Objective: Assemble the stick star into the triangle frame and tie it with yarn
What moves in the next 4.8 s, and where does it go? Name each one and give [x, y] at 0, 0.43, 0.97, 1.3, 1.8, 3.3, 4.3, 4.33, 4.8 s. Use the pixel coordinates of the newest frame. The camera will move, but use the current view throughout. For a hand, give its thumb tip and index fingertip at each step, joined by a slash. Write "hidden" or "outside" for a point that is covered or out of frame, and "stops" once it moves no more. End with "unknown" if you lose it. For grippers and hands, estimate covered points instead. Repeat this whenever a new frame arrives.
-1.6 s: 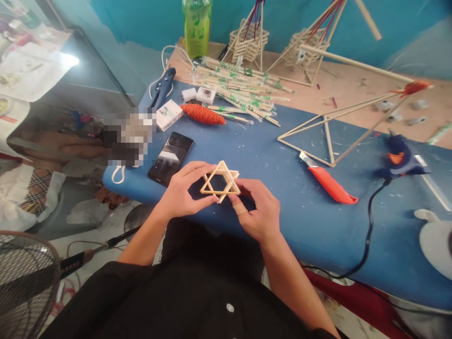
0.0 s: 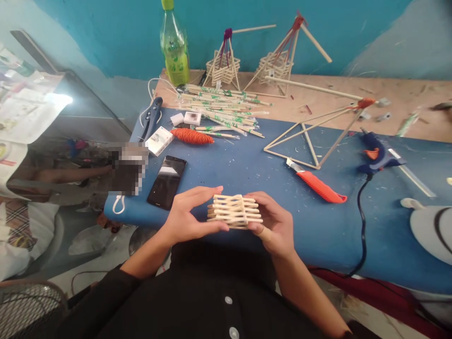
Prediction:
wooden stick star: [235, 211] [234, 204] [270, 217] [270, 219] [271, 217] [253, 200] [242, 188] [241, 188] [244, 191]
triangular stick frame with orange-tied handle: [318, 135] [318, 135] [318, 135] [307, 132] [307, 124] [244, 185] stops
left hand: [230, 232]/[225, 189] [233, 216]/[226, 188] [274, 166]/[281, 124] [295, 95]/[308, 92] [280, 97]/[281, 87] [225, 214]/[226, 213] [228, 206]/[223, 178] [228, 205]/[224, 177] [227, 205]/[231, 184]
right hand: [242, 221]/[243, 199] [234, 218]/[240, 195] [273, 228]/[277, 205] [273, 230]/[277, 209] [276, 229]/[279, 208] [243, 214]/[273, 205] [252, 216]/[255, 201] [253, 216]/[255, 203] [258, 208]/[259, 203]

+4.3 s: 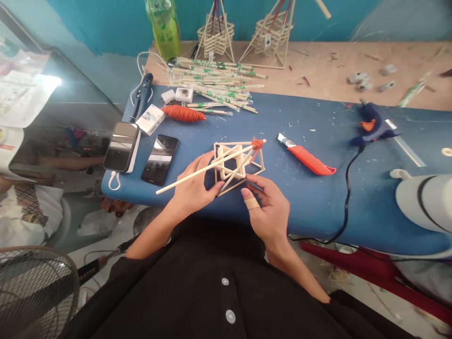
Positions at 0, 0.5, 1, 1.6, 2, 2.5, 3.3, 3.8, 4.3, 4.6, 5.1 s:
left hand: [219, 181]/[214, 154] [218, 181]/[222, 161] [221, 186]/[224, 170] [213, 172]/[216, 161] [217, 171]/[218, 168] [225, 177]/[222, 174] [230, 183]/[233, 183] [220, 174]/[221, 172] [223, 176]/[223, 174] [222, 174]/[224, 173] [219, 167]/[223, 166]
right hand: [241, 188]/[244, 177] [245, 181]/[247, 176] [253, 175]/[247, 166] [248, 179]/[253, 165] [246, 177]/[249, 159] [251, 173]/[247, 155] [257, 169]/[249, 155] [254, 172]/[249, 166] [257, 171]/[252, 166] [257, 173]/[253, 169] [251, 178]/[252, 171]

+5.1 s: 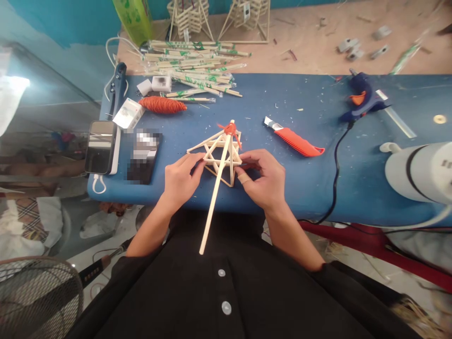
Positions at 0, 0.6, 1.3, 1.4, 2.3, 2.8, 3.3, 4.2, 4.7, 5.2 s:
left hand: [203, 160]/[207, 158] [210, 167]/[210, 166] [213, 173]/[213, 172] [206, 167]/[205, 167] [196, 160]/[200, 156] [195, 161]/[193, 145] [204, 166]/[195, 148] [196, 165]/[202, 151] [197, 164]/[204, 153] [193, 162]/[203, 151]
right hand: [237, 168]/[237, 161] [240, 162]/[237, 156] [238, 161]/[231, 142] [237, 161]/[233, 141] [233, 163]/[226, 162] [233, 166]/[226, 165] [233, 166]/[230, 162] [231, 165]/[227, 158] [231, 166]/[231, 161] [228, 172]/[232, 170]

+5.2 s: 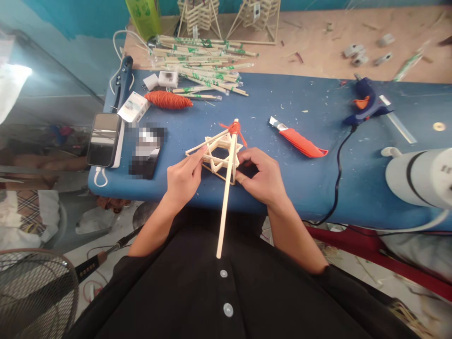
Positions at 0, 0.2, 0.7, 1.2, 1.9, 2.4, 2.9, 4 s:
left hand: [198, 158]/[207, 148] [198, 158]/[208, 147] [201, 162]/[208, 155] [200, 164]/[207, 156] [187, 161]/[193, 156] [208, 171]/[198, 127] [206, 167]/[198, 129] [206, 167]/[198, 132]
right hand: [232, 170]/[237, 168] [234, 170]/[238, 169] [238, 166]/[238, 162] [237, 164]/[233, 158] [239, 174]/[241, 168] [222, 179]/[233, 156] [223, 176]/[230, 155] [223, 177]/[229, 155]

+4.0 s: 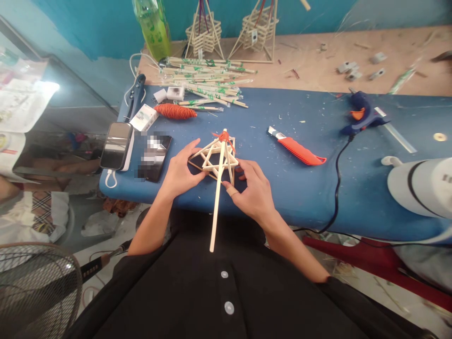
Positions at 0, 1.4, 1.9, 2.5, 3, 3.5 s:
orange yarn spool: [175, 111] [174, 112] [177, 98] [121, 250] outside outside
left hand: [208, 172]/[202, 140] [174, 137]/[184, 112] [175, 113]/[178, 98] [124, 250]/[156, 199] [151, 306]/[179, 262] outside/[188, 298]
right hand: [224, 182]/[231, 161] [231, 187]/[239, 159] [241, 179]/[246, 160] [243, 214]/[240, 217] [188, 295]/[167, 321] outside/[192, 305]

